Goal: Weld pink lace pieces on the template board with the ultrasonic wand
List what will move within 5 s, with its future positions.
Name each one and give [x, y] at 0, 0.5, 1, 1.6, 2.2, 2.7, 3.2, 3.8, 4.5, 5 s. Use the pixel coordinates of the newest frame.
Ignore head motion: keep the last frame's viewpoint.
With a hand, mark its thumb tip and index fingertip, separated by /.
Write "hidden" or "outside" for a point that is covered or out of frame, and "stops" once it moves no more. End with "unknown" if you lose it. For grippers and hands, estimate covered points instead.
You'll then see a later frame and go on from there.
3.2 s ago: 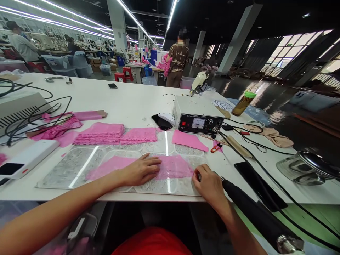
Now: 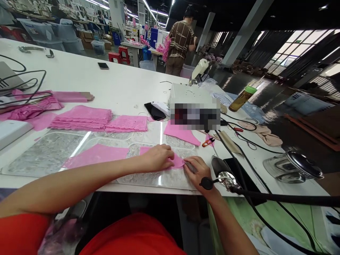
sheer pink fabric piece: [173, 160] [159, 153] [161, 152] [156, 163] [100, 171] stops
sheer pink fabric piece: hidden hidden hidden [148, 148] [96, 163] [82, 165] [80, 166] [89, 164] stops
left hand: [172, 164]/[171, 162] [181, 163]/[181, 164] [180, 160]/[182, 164] [149, 134]/[145, 137] [83, 149]/[82, 153] [69, 156]/[71, 159] [75, 167]/[84, 167] [95, 162]/[97, 160] [82, 160]/[94, 160] [76, 165]/[82, 168]
right hand: [186, 164]/[183, 161] [186, 164]/[184, 162] [186, 163]/[184, 161] [185, 167]/[184, 167] [134, 150]/[133, 148] [123, 151]/[123, 153] [116, 158]/[114, 158] [115, 172]/[108, 173] [117, 169]/[111, 170] [117, 171]/[112, 173]

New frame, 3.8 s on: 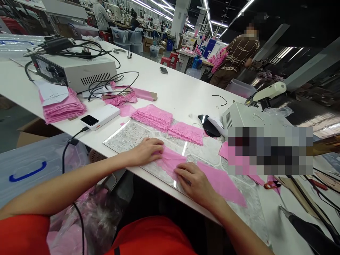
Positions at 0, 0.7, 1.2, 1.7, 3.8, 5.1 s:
black ultrasonic welding wand: [311, 235] [311, 235] [311, 235] [311, 235] [328, 249] outside
sheer pink fabric piece: [169, 161] [169, 159] [171, 160] [174, 163] [174, 155] [174, 155]
left hand: [162, 157]/[161, 155] [154, 152]/[160, 154] [152, 155]/[153, 159] [160, 162]/[165, 159] [230, 186]/[236, 186] [234, 197]/[243, 198]
right hand: [180, 175]/[173, 173] [181, 173]/[176, 171] [183, 175]/[178, 174] [186, 167]/[182, 163] [293, 224]/[316, 232] outside

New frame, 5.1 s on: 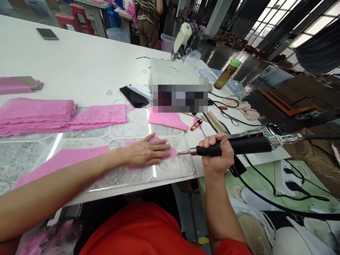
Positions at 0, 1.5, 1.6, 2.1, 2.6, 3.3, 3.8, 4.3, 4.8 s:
black ultrasonic welding wand: [236, 146] [219, 156] [212, 157] [135, 180] [130, 181] [68, 208] outside [8, 226] [7, 224]
left hand: [161, 162]/[171, 156] [133, 164]/[149, 158] [121, 171]/[140, 163] [110, 179]/[133, 169] [112, 179]/[133, 170] [69, 197]/[92, 178] [66, 199]/[88, 183] [61, 201]/[85, 185] [61, 202]/[84, 186]
right hand: [223, 140]/[218, 139] [218, 146]/[215, 143] [211, 147]/[207, 144] [159, 159]/[158, 157] [155, 159]/[155, 157] [133, 169]/[132, 164] [109, 177]/[108, 171] stops

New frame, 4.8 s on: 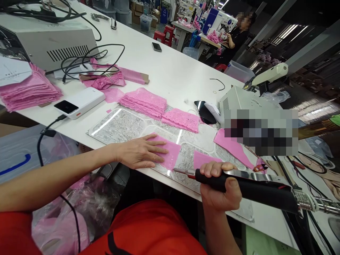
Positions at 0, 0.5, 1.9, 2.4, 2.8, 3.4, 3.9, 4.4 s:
black ultrasonic welding wand: [245, 188] [243, 187] [178, 149] [175, 146] [169, 144] [163, 140] [161, 139] [190, 135]
left hand: [154, 167]/[165, 164] [154, 167]/[163, 164] [124, 143]/[141, 144] [124, 143]/[144, 143] [124, 144]/[146, 141] [124, 144]/[147, 141] [125, 144]/[146, 141] [116, 140]/[131, 139]
right hand: [230, 178]/[223, 171] [225, 176]/[221, 174] [162, 141]/[164, 137] [159, 139]/[160, 135] [154, 138]/[157, 134] [148, 133]/[151, 130] [145, 133]/[149, 133] [174, 126]/[177, 127]

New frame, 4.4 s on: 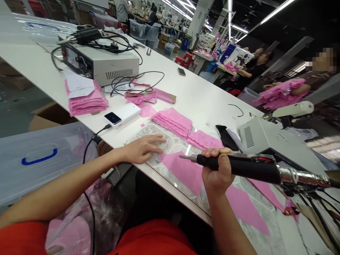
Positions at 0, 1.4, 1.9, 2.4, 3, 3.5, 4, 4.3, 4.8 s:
black ultrasonic welding wand: [238, 166] [292, 192] [302, 195] [291, 189] [283, 186] [283, 186] [290, 190] [266, 169] [236, 154]
left hand: [150, 152]/[163, 154] [201, 186]/[203, 177] [203, 189]/[209, 178] [201, 189]/[207, 181] [200, 189]/[207, 183] [201, 190]/[208, 184] [203, 195]/[208, 183] [177, 165]/[183, 161] [161, 164]/[170, 161]
right hand: [221, 154]/[221, 154] [273, 175]/[268, 173] [282, 176]/[276, 174] [272, 172]/[269, 173] [267, 170]/[264, 171] [263, 169]/[258, 172] [266, 170]/[261, 174] [247, 153]/[246, 155] [222, 142]/[223, 145]

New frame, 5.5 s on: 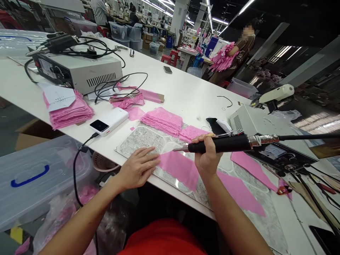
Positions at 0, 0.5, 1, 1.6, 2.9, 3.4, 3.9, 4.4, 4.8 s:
black ultrasonic welding wand: [220, 145] [213, 145] [207, 144] [202, 145] [236, 151] [233, 149] [246, 156] [252, 156] [249, 157]
left hand: [154, 167]/[161, 163] [153, 166]/[161, 162] [148, 166]/[159, 163] [143, 167]/[158, 164] [152, 170]/[163, 165] stops
right hand: [205, 136]/[206, 139] [199, 138]/[200, 141] [193, 138]/[194, 141] [187, 139]/[188, 141] [223, 141]/[223, 144] [217, 141]/[218, 144] [232, 146]/[232, 148] [238, 146]/[238, 148] [235, 146]/[235, 149]

